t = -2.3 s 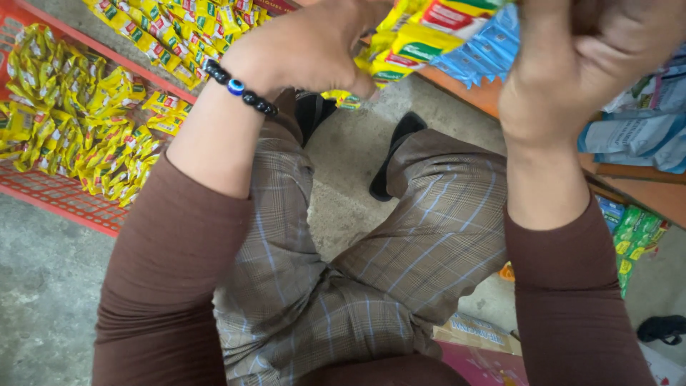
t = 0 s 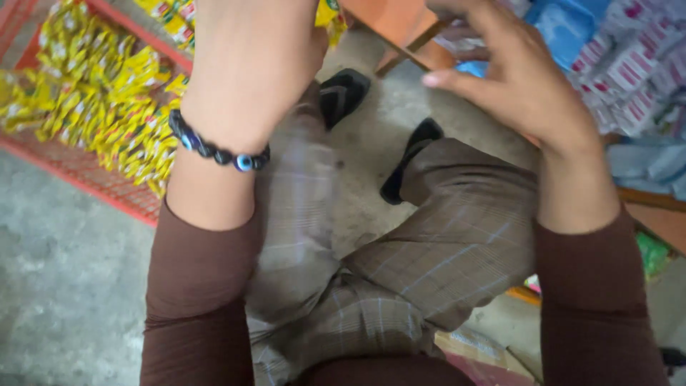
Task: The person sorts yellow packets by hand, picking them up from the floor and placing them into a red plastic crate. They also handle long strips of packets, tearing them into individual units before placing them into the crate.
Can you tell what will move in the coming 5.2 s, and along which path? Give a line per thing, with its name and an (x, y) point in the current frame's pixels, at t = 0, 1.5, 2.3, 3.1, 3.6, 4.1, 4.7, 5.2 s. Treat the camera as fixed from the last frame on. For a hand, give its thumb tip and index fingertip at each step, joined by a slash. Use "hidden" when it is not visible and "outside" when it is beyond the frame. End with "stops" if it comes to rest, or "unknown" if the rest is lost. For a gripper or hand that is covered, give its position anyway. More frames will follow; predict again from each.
yellow Knorr packet strip: (329, 19) (173, 147) (198, 117) (212, 118) (219, 124) stops
left hand: (297, 37)/(294, 9) (178, 143)/(155, 139) (222, 132)/(215, 115) (253, 139)/(249, 125) (250, 99)/(245, 83) (272, 78)/(251, 74) (248, 72)/(254, 77) (246, 68)/(255, 72)
right hand: (423, 89)/(432, 4) (398, 107)/(389, 67) (395, 109)/(386, 69) (392, 112)/(379, 77) (384, 152)/(363, 120) (393, 163)/(371, 129) stops

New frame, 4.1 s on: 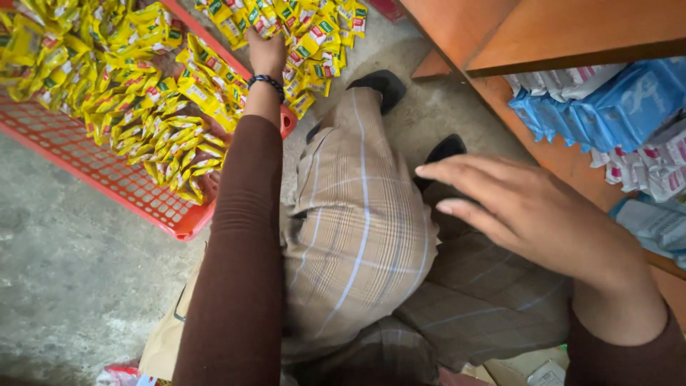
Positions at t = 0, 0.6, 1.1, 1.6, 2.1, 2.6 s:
left hand: (277, 35)/(252, 24) (249, 21)/(255, 29) (246, 15)/(256, 21) (268, 15)/(257, 18) (253, 7)/(261, 34) (255, 7)/(260, 11)

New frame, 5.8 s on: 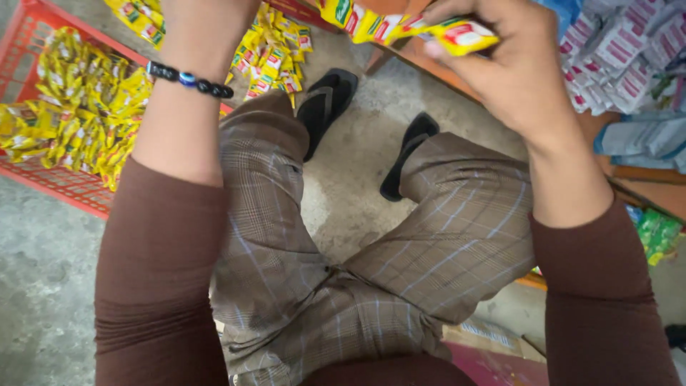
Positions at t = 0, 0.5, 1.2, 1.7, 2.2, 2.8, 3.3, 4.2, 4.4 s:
yellow Knorr packet strip: (397, 27) (388, 46) (377, 71) (417, 40) (387, 54) (337, 28) (367, 25) (69, 150) (64, 163)
right hand: (444, 42)/(440, 19) (387, 76)/(395, 26) (370, 44)/outside (447, 20)/(417, 30) outside/(597, 19) (465, 22)/(497, 10) (370, 93)/(388, 8) (321, 163)/(297, 118) (315, 154)/(294, 116)

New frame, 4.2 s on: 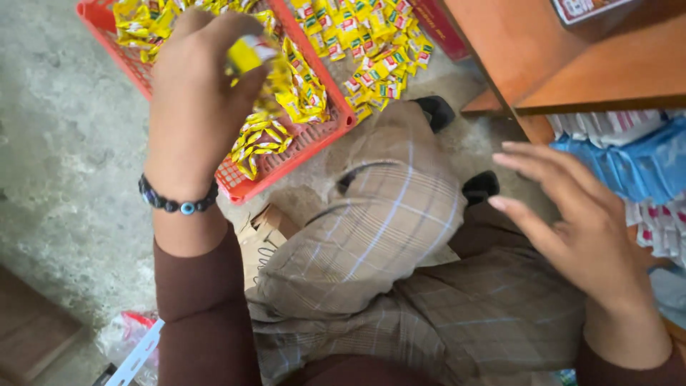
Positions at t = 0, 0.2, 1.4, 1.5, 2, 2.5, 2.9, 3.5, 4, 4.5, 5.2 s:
yellow Knorr packet strip: (257, 66) (222, 64) (212, 99) (209, 96) (211, 77) (218, 89) (213, 91) (225, 80) stops
left hand: (267, 74)/(258, 37) (222, 74)/(208, 47) (201, 108)/(190, 103) (196, 102)/(185, 97) (187, 85)/(174, 77) (194, 100)/(177, 84) (239, 110)/(233, 97) (247, 107)/(209, 87) (249, 97)/(214, 68) (351, 49)/(329, 34) (334, 40)/(341, 28)
right hand: (497, 203)/(506, 154) (490, 190)/(496, 148) (482, 177)/(486, 137) (486, 179)/(490, 136) (496, 174)/(501, 134) (502, 172)/(508, 130) (506, 176)/(513, 137) (517, 179)/(528, 141) (508, 189)/(515, 146) (520, 185)/(529, 147) (527, 175)/(535, 140)

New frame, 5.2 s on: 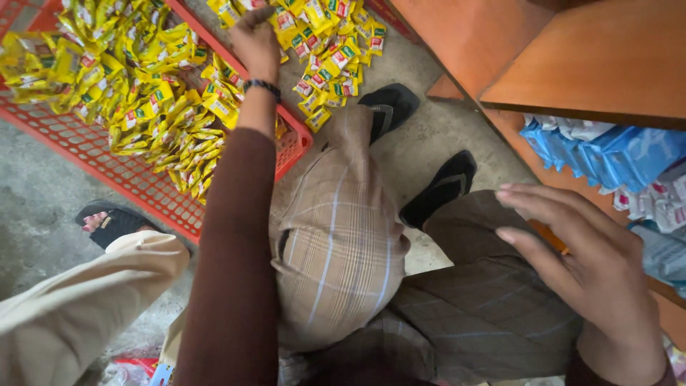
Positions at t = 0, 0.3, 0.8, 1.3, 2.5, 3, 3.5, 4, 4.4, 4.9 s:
yellow Knorr packet strip: (241, 11) (251, 6) (296, 202) outside (600, 256) (679, 298) (666, 244) outside outside outside
left hand: (261, 23)/(267, 6) (293, 44)/(298, 23) (432, 210)/(472, 201) outside unknown
right hand: (501, 232)/(508, 195) (489, 232)/(491, 191) (465, 266)/(510, 199) outside (622, 278)/outside (610, 268)/(677, 230) outside outside outside (648, 270)/outside

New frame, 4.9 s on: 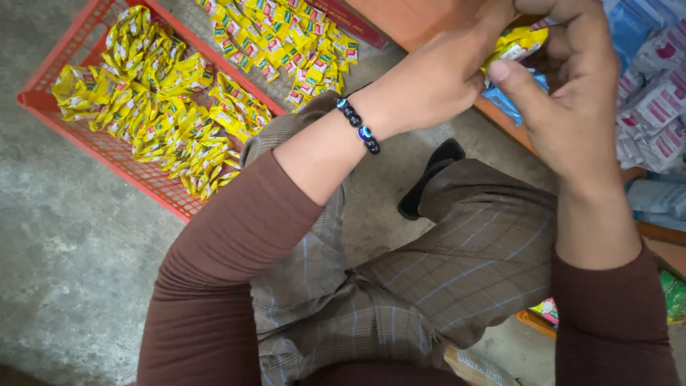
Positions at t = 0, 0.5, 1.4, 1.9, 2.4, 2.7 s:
yellow Knorr packet strip: (517, 46) (538, 44) (539, 47) (500, 61) (502, 55) (509, 36)
left hand: (487, 64)/(520, 7) (487, 80)/(524, 27) unknown
right hand: (494, 66)/(527, 22) (576, 54)/(609, 34) (532, 56)/(545, 29) (530, 54)/(551, 26) (509, 51)/(523, 25) (507, 57)/(523, 29)

